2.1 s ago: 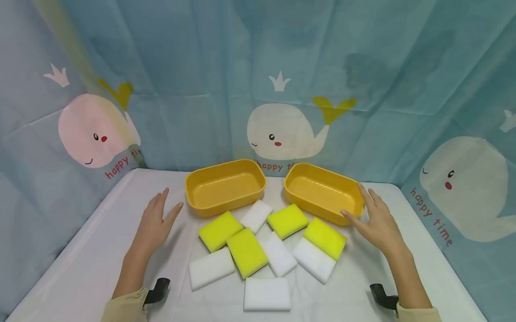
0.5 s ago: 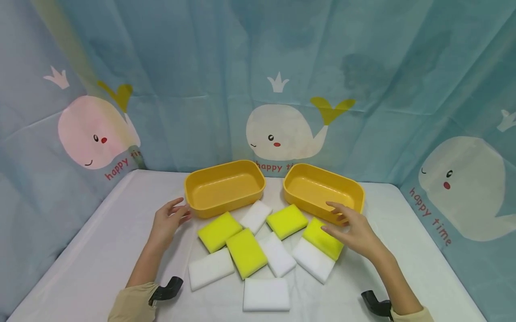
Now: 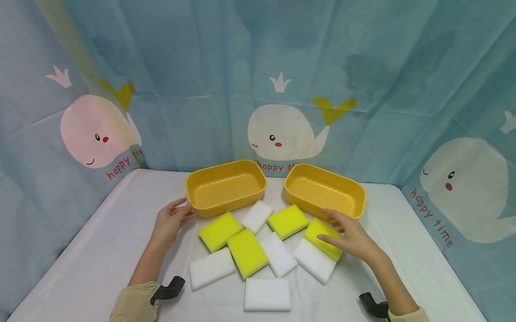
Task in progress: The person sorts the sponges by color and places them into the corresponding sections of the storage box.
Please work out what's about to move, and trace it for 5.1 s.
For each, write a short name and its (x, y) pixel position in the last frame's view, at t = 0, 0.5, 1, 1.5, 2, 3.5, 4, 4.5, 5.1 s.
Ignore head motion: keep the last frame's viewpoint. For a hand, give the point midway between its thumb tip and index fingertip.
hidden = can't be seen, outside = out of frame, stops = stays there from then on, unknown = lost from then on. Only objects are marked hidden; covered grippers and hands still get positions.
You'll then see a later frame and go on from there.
yellow sponge: (324, 238) (324, 238) (324, 237) (324, 235) (322, 229) (299, 205) (289, 198) (277, 192) (265, 188)
right hand: (316, 226) (314, 233) (314, 236) (317, 231) (312, 226) (292, 202) (281, 194) (269, 187) (257, 184)

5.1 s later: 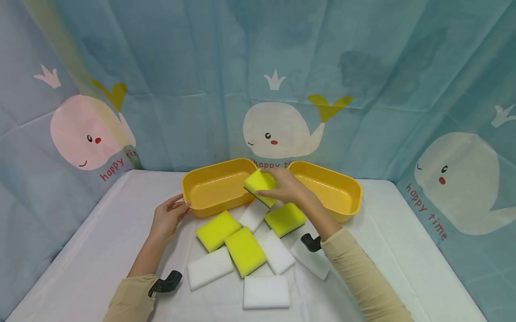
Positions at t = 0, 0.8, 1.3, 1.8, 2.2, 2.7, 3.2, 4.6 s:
yellow sponge: (262, 187) (250, 179) (244, 177) (241, 174) (241, 173) (240, 176) (239, 185) (239, 185)
right hand: (254, 182) (242, 173) (235, 171) (233, 167) (234, 170) (233, 170) (234, 166) (238, 180)

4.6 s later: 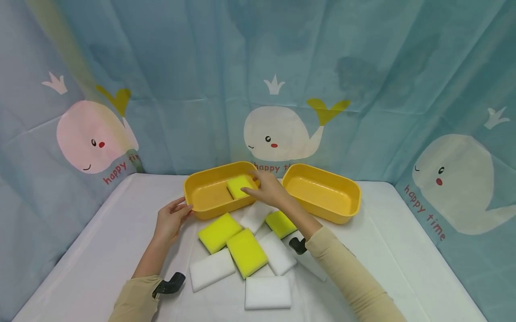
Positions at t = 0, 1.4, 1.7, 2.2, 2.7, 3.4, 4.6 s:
yellow sponge: (281, 224) (281, 224) (281, 224) (281, 224) (284, 220) (284, 220) (291, 217)
right hand: (239, 182) (264, 206) (268, 209) (274, 212) (277, 214) (281, 220) (289, 219)

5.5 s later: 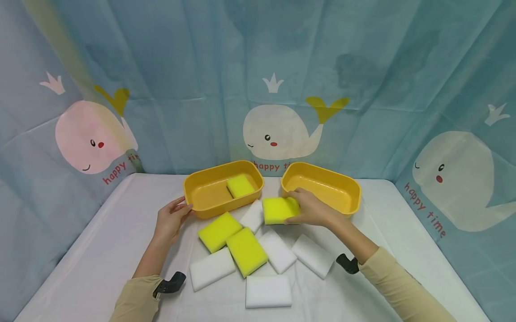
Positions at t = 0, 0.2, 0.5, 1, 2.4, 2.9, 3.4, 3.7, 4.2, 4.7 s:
yellow sponge: (281, 210) (277, 207) (273, 203) (261, 195) (232, 186) (227, 183) (218, 183) (214, 184) (210, 185) (207, 193)
right hand: (279, 211) (276, 208) (273, 203) (263, 197) (233, 187) (227, 186) (219, 190) (214, 190) (209, 191) (206, 192)

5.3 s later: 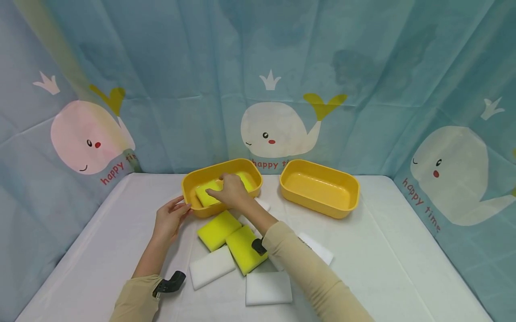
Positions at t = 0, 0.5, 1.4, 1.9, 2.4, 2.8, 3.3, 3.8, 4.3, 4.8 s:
right hand: (207, 186) (212, 187) (219, 199) (225, 211) (229, 222) (231, 230) (230, 236) (228, 240) (231, 245) (232, 244)

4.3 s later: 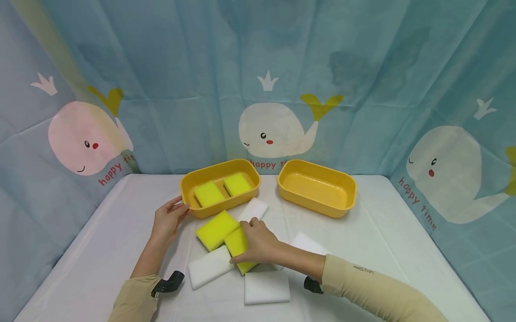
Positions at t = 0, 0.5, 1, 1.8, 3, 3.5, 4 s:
yellow sponge: (241, 250) (240, 249) (241, 245) (238, 239) (236, 225) (235, 220) (234, 213)
right hand: (230, 245) (231, 243) (231, 239) (228, 235) (226, 219) (226, 213) (225, 207)

